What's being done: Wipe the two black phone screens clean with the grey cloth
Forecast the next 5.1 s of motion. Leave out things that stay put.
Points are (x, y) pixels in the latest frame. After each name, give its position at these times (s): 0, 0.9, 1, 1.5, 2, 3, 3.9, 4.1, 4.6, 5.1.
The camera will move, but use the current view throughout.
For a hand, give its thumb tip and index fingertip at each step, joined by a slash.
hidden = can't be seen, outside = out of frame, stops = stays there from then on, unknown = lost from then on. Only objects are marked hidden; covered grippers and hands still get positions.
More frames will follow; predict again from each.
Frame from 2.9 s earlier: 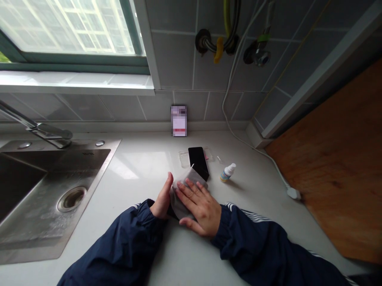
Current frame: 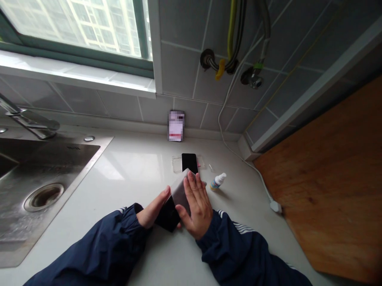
grey cloth: (184, 191) (182, 194) (176, 197) (177, 196) (184, 191) (179, 188) (179, 189) (170, 202) (176, 191) (170, 202)
black phone: (174, 207) (171, 210) (170, 208) (170, 207) (172, 206) (170, 193) (172, 196) (173, 191) (173, 193) (173, 189)
left hand: (172, 187)/(184, 184) (168, 184)/(181, 183) (165, 181)/(181, 181) (166, 181)/(184, 185) (166, 178)/(189, 185) (156, 172)/(182, 175) (158, 173)/(185, 177) (156, 172)/(183, 176) (158, 174)/(181, 173) (155, 173)/(179, 171)
right hand: (179, 205)/(186, 180) (176, 213)/(175, 188) (170, 223)/(168, 195) (171, 218)/(172, 191) (178, 208)/(179, 183) (181, 206)/(181, 183) (179, 209)/(178, 184) (166, 247)/(162, 209) (171, 220)/(173, 189) (162, 252)/(158, 212)

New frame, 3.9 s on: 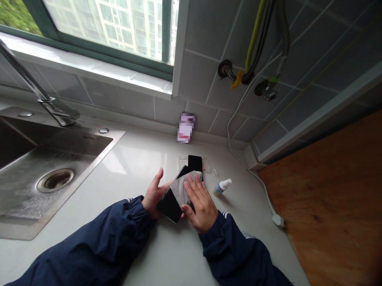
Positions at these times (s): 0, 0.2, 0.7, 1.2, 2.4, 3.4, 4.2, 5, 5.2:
grey cloth: (184, 188) (175, 199) (181, 190) (175, 200) (179, 197) (189, 191) (186, 194) (178, 201) (178, 200)
black phone: (177, 195) (178, 190) (178, 192) (178, 187) (182, 190) hidden (178, 197) (176, 188) (175, 187)
left hand: (166, 170)/(190, 178) (164, 170)/(189, 176) (166, 171)/(188, 173) stops
right hand: (183, 208)/(184, 184) (168, 242)/(166, 206) (174, 218)/(179, 188) (163, 247)/(163, 208) (167, 237)/(169, 198) (184, 208)/(194, 180) (185, 207)/(191, 181) (183, 238)/(172, 215) (187, 227)/(177, 216)

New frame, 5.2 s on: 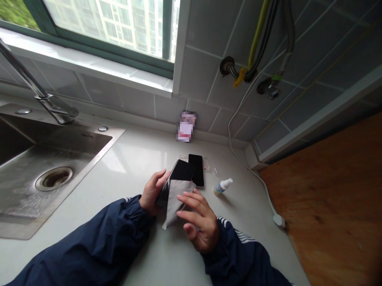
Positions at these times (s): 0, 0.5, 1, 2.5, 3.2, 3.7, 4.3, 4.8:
grey cloth: (178, 200) (182, 198) (178, 200) hidden (178, 196) (182, 193) (187, 189) (182, 193)
black phone: (175, 187) (176, 188) (178, 192) (175, 188) (175, 188) (175, 189) (180, 195) (176, 190)
right hand: (187, 228)/(176, 216) (186, 226)/(180, 206) (181, 223)/(177, 193) unknown

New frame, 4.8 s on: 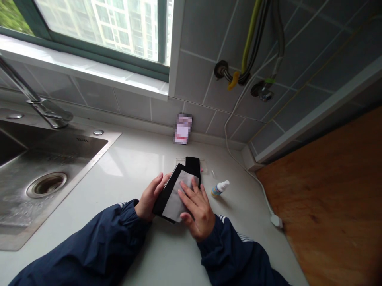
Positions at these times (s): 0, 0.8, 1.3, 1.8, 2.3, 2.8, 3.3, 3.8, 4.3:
grey cloth: (180, 196) (178, 195) (184, 189) (183, 195) (174, 209) (169, 209) (180, 197) (181, 194) (176, 202)
black phone: (173, 193) (172, 194) (175, 198) (175, 205) (179, 195) (176, 193) (175, 203) (176, 197) (172, 188)
left hand: (166, 173)/(179, 172) (162, 170)/(182, 173) (169, 175)/(185, 177) (171, 179)/(191, 187) (162, 176)/(188, 187) (159, 174)/(187, 181) (170, 182)/(190, 184) (169, 177)/(185, 176) (159, 171)/(179, 170)
right hand: (182, 217)/(179, 191) (184, 221)/(181, 190) (184, 209)/(189, 181) (180, 213)/(185, 184) (162, 246)/(162, 207) (158, 254)/(158, 213) (177, 219)/(181, 189) (181, 213)/(185, 184) (177, 235)/(171, 205)

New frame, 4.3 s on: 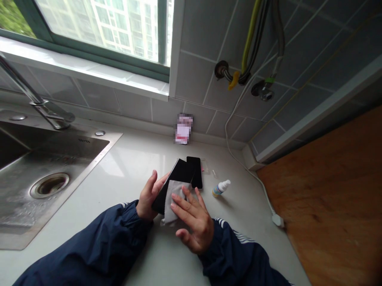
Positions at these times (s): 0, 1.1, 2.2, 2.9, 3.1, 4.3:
grey cloth: (177, 202) (184, 194) (175, 201) (187, 191) (176, 204) (178, 199)
black phone: (173, 188) (181, 197) (170, 182) (178, 198) (175, 193) (174, 193)
left hand: (160, 171)/(180, 170) (173, 187)/(185, 181) (163, 173)/(179, 168) (175, 184)/(186, 178) (171, 179)/(182, 175) (172, 175)/(183, 172)
right hand: (178, 235)/(172, 205) (183, 216)/(185, 185) (172, 234)/(169, 205) (190, 208)/(191, 182) (180, 224)/(176, 197) (184, 221)/(180, 190)

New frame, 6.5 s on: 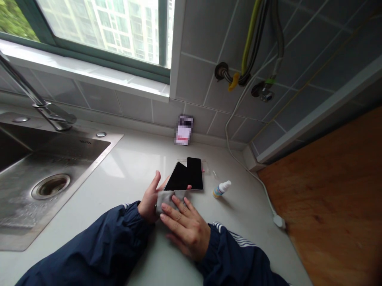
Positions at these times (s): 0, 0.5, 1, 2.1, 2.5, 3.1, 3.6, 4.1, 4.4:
grey cloth: (171, 203) (177, 207) (186, 215) (186, 220) (185, 222) (197, 219) (197, 204) (197, 204) hidden
black phone: (175, 185) (171, 184) (166, 175) (173, 166) (177, 166) (177, 167) (176, 167) (172, 169) (170, 169)
left hand: (163, 172)/(183, 174) (166, 171)/(182, 170) (171, 173)/(169, 164) (180, 166)/(164, 150) (183, 174)/(169, 152) (182, 174)/(170, 152) (184, 174)/(170, 151) (164, 160)/(160, 153) (166, 162)/(161, 154)
right hand: (169, 234)/(161, 217) (192, 212)/(181, 211) (192, 208)/(184, 207) (190, 211)/(181, 211) (189, 212)/(179, 212) (194, 201)/(190, 192) (189, 202)/(197, 177) (183, 193)/(201, 170) (180, 185)/(203, 168)

